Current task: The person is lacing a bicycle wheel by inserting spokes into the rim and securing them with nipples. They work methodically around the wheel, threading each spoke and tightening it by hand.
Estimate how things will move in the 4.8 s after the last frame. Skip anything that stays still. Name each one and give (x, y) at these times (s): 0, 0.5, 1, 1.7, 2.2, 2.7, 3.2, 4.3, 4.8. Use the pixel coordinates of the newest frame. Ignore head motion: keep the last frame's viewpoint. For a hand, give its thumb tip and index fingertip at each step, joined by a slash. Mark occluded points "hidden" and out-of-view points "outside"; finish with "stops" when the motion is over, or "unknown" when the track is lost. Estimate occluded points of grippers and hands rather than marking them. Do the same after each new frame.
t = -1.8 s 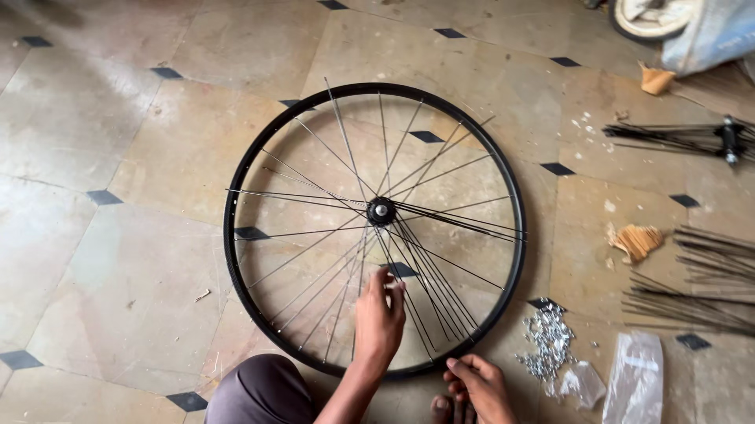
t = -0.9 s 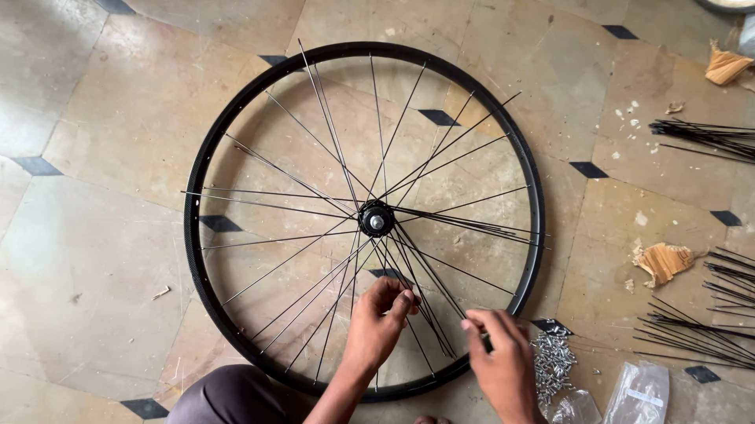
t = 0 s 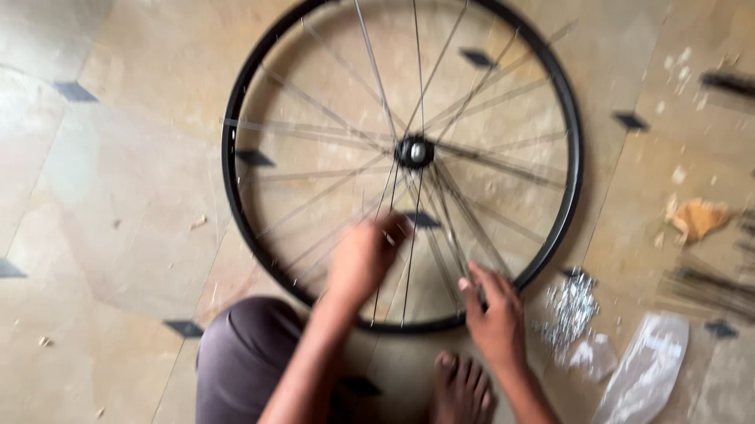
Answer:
left hand: (399, 240)/(404, 234) (371, 304)/(373, 305) (435, 232)/(428, 236) (450, 250)/(443, 250) (448, 245)/(447, 262) (448, 256)/(434, 269) (446, 253)/(435, 265) (461, 260)/(441, 274) (470, 272)/(461, 281)
right hand: (463, 281)/(471, 261) (455, 296)/(465, 276) (460, 250)/(465, 237) (506, 245)/(510, 231) (463, 218)/(474, 197) (469, 243)/(464, 251) (477, 236)/(476, 258) (476, 171)/(468, 165) (490, 164)/(490, 160)

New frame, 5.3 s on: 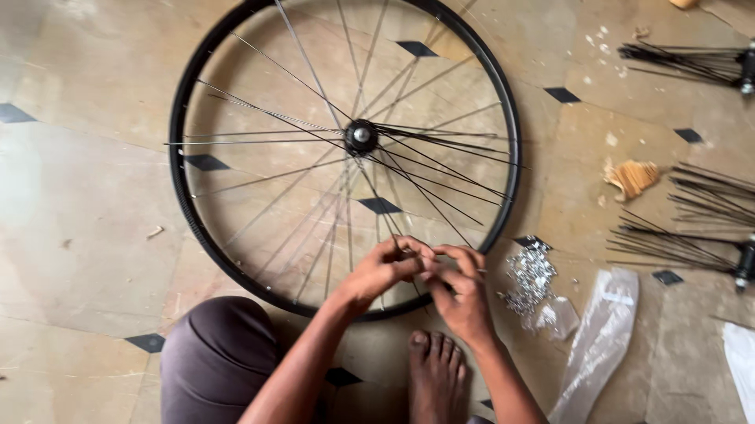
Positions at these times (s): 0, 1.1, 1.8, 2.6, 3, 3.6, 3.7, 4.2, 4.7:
black spoked bicycle wheel: (357, 139) (348, 143) (368, 151) (385, 166) stops
left hand: (421, 266)/(426, 257) (393, 297)/(410, 293) (431, 320)/(444, 311) (437, 331)/(443, 329) (438, 324)/(444, 325) (438, 321)/(445, 323) (440, 320)/(447, 322) (438, 319)/(443, 322) (440, 331)/(443, 321)
right hand: (430, 279)/(426, 265) (497, 301)/(499, 294) (458, 341)/(455, 332) (448, 358)/(453, 348) (442, 354)/(446, 347) (444, 347)/(444, 341) stops

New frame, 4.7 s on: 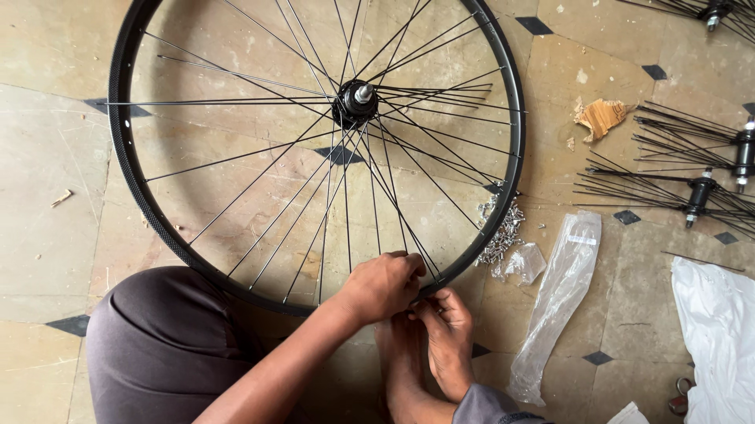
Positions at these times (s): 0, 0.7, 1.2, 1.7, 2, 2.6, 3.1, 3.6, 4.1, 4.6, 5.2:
left hand: (415, 286)/(417, 276) (415, 283)/(416, 261) (423, 285)/(421, 257) (419, 281)/(413, 258) (421, 285)/(418, 264) (414, 287)/(410, 267) (414, 286)/(408, 273) (356, 287)/(355, 293) (405, 270)/(389, 249) (412, 266)/(419, 262) (413, 267)/(421, 258)
right hand: (419, 302)/(421, 297) (415, 305)/(418, 297) (414, 306)/(416, 297) (410, 306)/(412, 296) (415, 310)/(420, 300) (413, 309)/(414, 301) (412, 308)/(413, 301) (475, 268)/(485, 255) (485, 268)/(489, 263) (429, 299)/(431, 292) (430, 295)/(452, 275)

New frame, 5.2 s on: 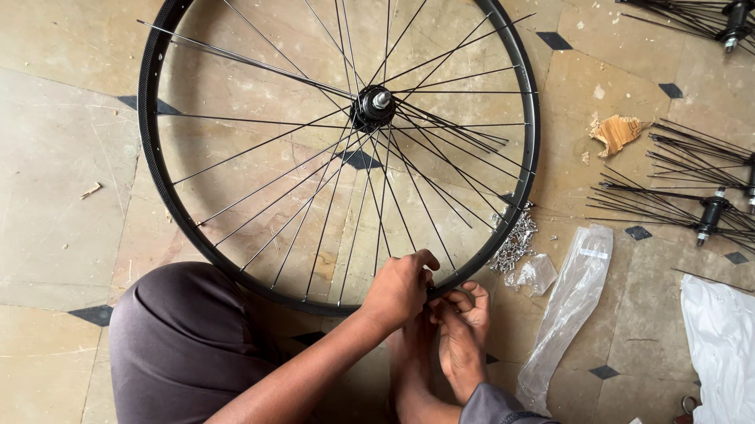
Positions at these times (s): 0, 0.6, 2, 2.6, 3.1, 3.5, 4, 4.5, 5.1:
left hand: (426, 274)/(434, 265) (429, 279)/(427, 268) (432, 283)/(431, 269) (436, 280)/(426, 263) (432, 279)/(429, 259) (438, 286)/(438, 263) (438, 286)/(437, 264) (385, 289)/(375, 289) (409, 210)/(382, 175)
right hand: (440, 302)/(462, 284) (434, 300)/(439, 292) (435, 306)/(439, 297) (435, 305)/(439, 296) (433, 302)/(436, 296) (441, 308)/(446, 299) (441, 305)/(447, 297) (442, 292)/(443, 288) (483, 238)/(488, 226)

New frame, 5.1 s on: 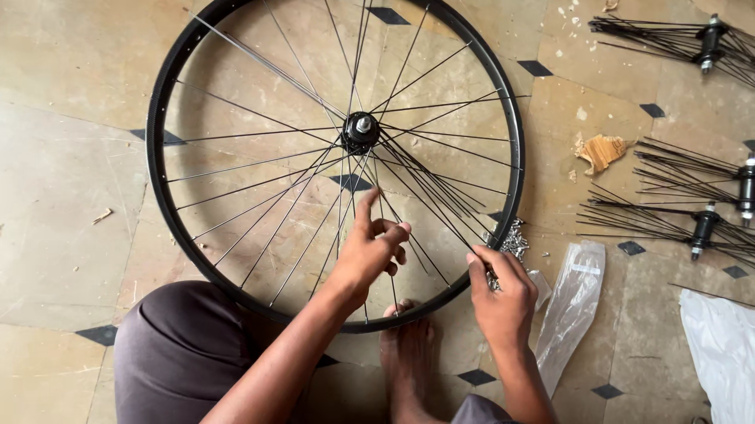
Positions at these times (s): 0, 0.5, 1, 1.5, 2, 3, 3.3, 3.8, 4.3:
left hand: (401, 231)/(376, 198) (419, 271)/(419, 255) (417, 296)/(422, 281) (424, 296)/(429, 290) stops
right hand: (473, 257)/(478, 245) (485, 287)/(481, 278) (491, 284)/(496, 275) (494, 299)/(495, 285) (444, 324)/(447, 313) (431, 318)/(434, 312) (433, 318)/(435, 312) (431, 317)/(433, 313) (433, 315)/(441, 308)

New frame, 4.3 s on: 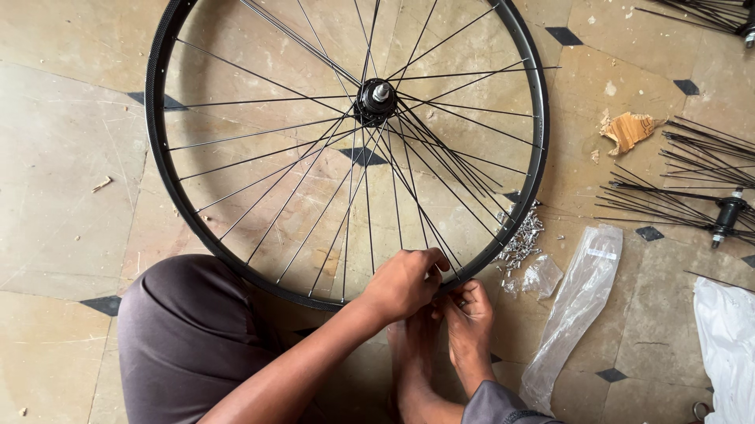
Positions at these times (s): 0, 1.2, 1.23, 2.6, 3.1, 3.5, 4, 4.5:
left hand: (436, 276)/(442, 266) (441, 285)/(445, 264) (441, 283)/(443, 260) (444, 271)/(445, 248) (443, 269)/(437, 245) (439, 290)/(435, 283) (385, 292)/(380, 287) (434, 258)/(431, 248)
right hand: (442, 294)/(450, 288) (439, 302)/(445, 294) (440, 302)/(445, 295) (445, 303)/(456, 290) (443, 304)/(453, 292) (437, 305)/(448, 292) (500, 285)/(506, 278) (463, 292)/(463, 282)

